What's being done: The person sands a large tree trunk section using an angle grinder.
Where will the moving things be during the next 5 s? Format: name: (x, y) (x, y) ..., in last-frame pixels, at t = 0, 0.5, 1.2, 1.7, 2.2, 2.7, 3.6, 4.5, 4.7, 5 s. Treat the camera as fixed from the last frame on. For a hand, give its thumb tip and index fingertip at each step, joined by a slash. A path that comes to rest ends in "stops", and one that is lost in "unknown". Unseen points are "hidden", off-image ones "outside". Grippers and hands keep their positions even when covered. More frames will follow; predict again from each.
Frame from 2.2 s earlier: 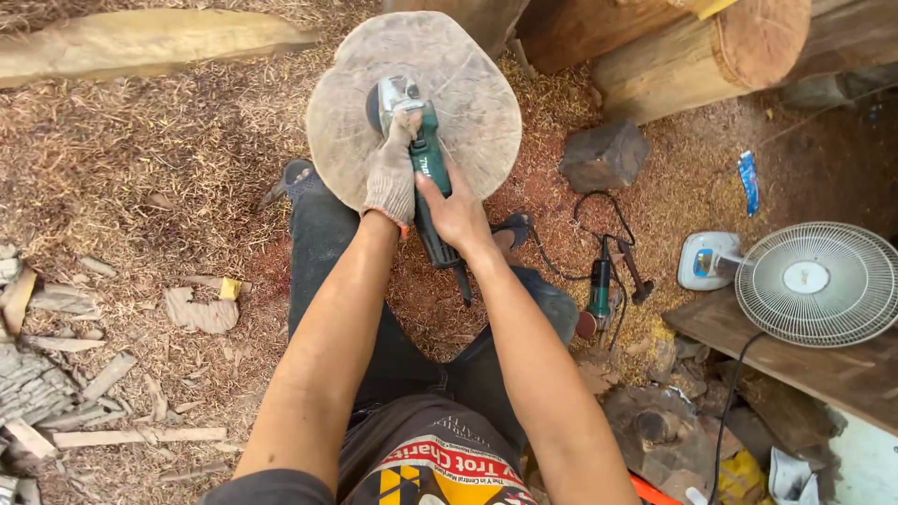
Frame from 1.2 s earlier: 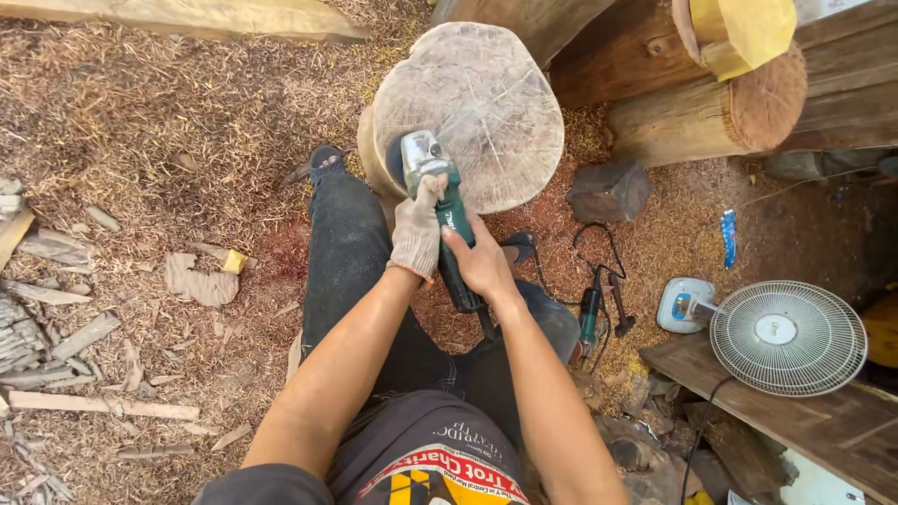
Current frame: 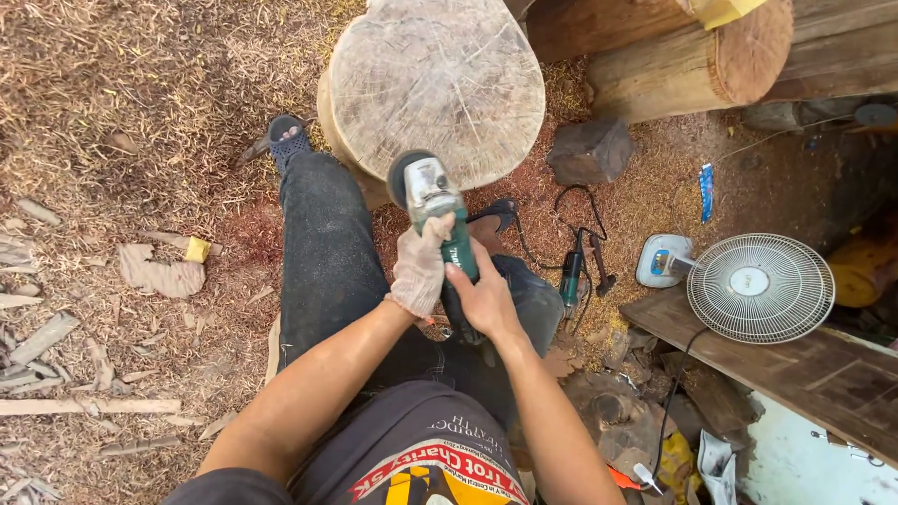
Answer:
green angle grinder: (446, 236) (501, 255) (543, 231) (534, 208) (507, 178) (533, 178) (526, 170) (495, 167) (492, 169) (482, 178)
left hand: (448, 218)/(452, 224) (504, 231)/(503, 243) (558, 205)/(556, 217) (548, 178)/(543, 200) (518, 143)/(510, 177) (553, 152)/(544, 161) (538, 128)/(532, 163) (501, 129)/(495, 162) (500, 130)/(490, 164) (483, 140)/(479, 174)
right hand: (451, 266)/(470, 236) (499, 278)/(515, 255) (544, 249)/(553, 239) (535, 223)/(548, 216) (507, 194)/(518, 183) (533, 190)/(536, 186) (527, 182)/(531, 180) (495, 176)/(505, 170) (493, 176)/(504, 169) (482, 188)/(496, 176)

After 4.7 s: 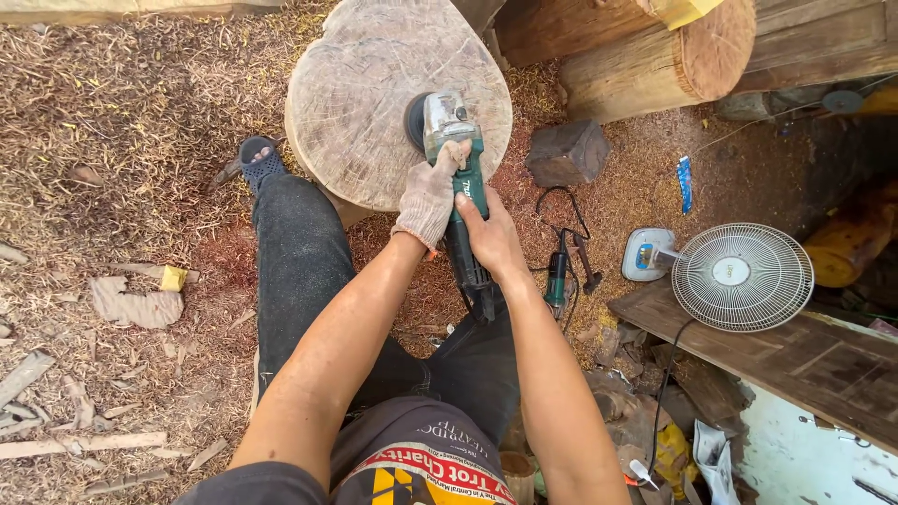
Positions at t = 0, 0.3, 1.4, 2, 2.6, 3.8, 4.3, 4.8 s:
green angle grinder: (460, 185) (449, 195) (467, 174) (411, 198) (485, 172) (391, 177) (406, 168) (492, 156)
left hand: (465, 145)/(458, 176) (447, 157)/(447, 187) (468, 135)/(467, 169) (408, 174)/(414, 189) (492, 139)/(484, 167) (373, 133)/(360, 117) (383, 120)/(365, 110) (504, 108)/(498, 119)
right hand: (460, 196)/(473, 183) (449, 210)/(465, 190) (469, 188)/(479, 174) (421, 223)/(436, 191) (488, 191)/(506, 166) (396, 209)/(421, 171) (424, 197)/(441, 165) (483, 174)/(495, 162)

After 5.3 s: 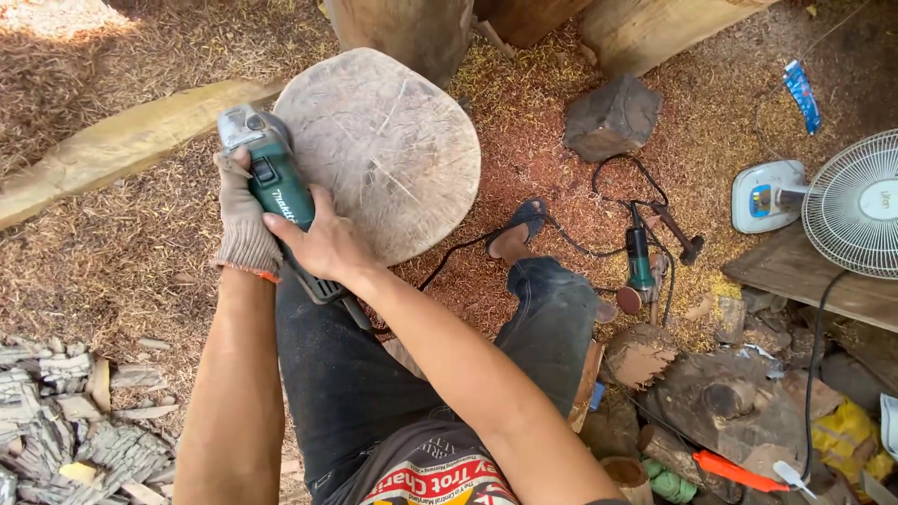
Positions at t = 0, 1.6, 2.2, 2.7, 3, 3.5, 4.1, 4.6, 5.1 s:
green angle grinder: (281, 194) hidden (339, 342) (331, 342) (335, 337) (319, 344) (326, 349) stops
right hand: (271, 215)/(318, 184) (534, 384)/(566, 337) (558, 367)/(592, 331) (557, 363)/(584, 332) stops

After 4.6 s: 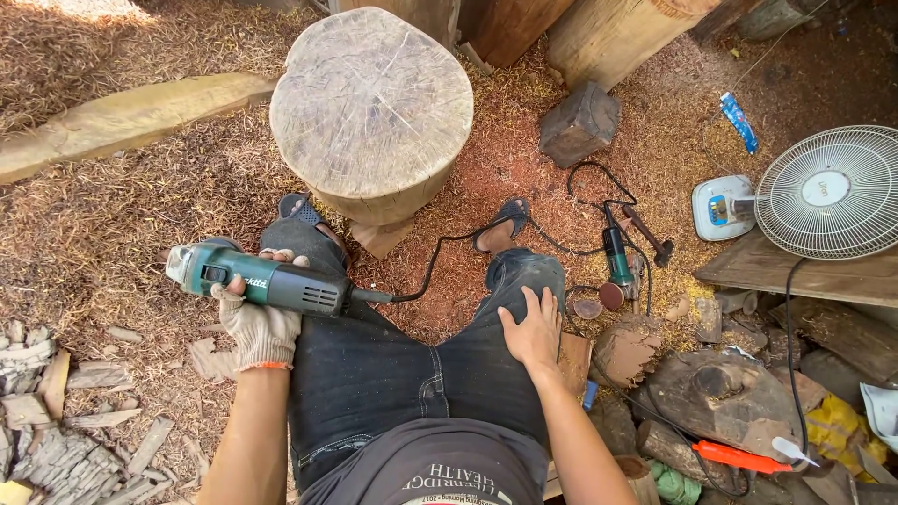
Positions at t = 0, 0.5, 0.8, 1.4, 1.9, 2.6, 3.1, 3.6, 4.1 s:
green angle grinder: (260, 281) (259, 283) (260, 282) (262, 282) (266, 284) (264, 283) (267, 264) (277, 242) (277, 228)
left hand: (241, 277)/(261, 253) (240, 279)/(260, 256) (241, 277)/(261, 255) (241, 278)/(263, 255) (249, 282)/(265, 259) (247, 281)/(255, 261) (246, 261)/(262, 238) (258, 238)/(271, 218) (259, 224)/(271, 206)
right hand: (502, 311)/(527, 286) (501, 312)/(526, 287) (500, 312)/(525, 288) (500, 312)/(525, 289) (504, 312)/(528, 288) (432, 158)/(466, 108) (310, 171)/(292, 117) (439, 62)/(462, 18) (429, 142)/(449, 88)

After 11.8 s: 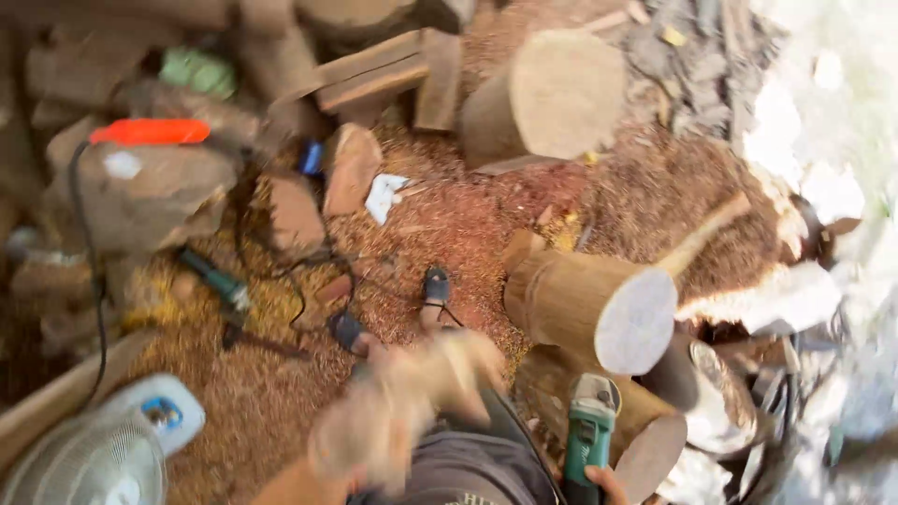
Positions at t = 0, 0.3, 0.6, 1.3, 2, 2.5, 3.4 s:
green angle grinder: (588, 438) (568, 410) (565, 321) (615, 235) (761, 182) (763, 181) (597, 262)
left hand: (412, 331)/(429, 314) (525, 236)/(541, 221) (578, 137)/(590, 134) (592, 217)/(579, 237) (760, 143)/(756, 177) (790, 130)/(796, 192) (607, 258)/(603, 272)
right hand: (595, 470)/(574, 455) (562, 430)/(547, 413) (554, 329)/(556, 319) (632, 224)/(634, 230) (734, 193)/(775, 207) (686, 215)/(688, 211) (551, 260)/(587, 288)

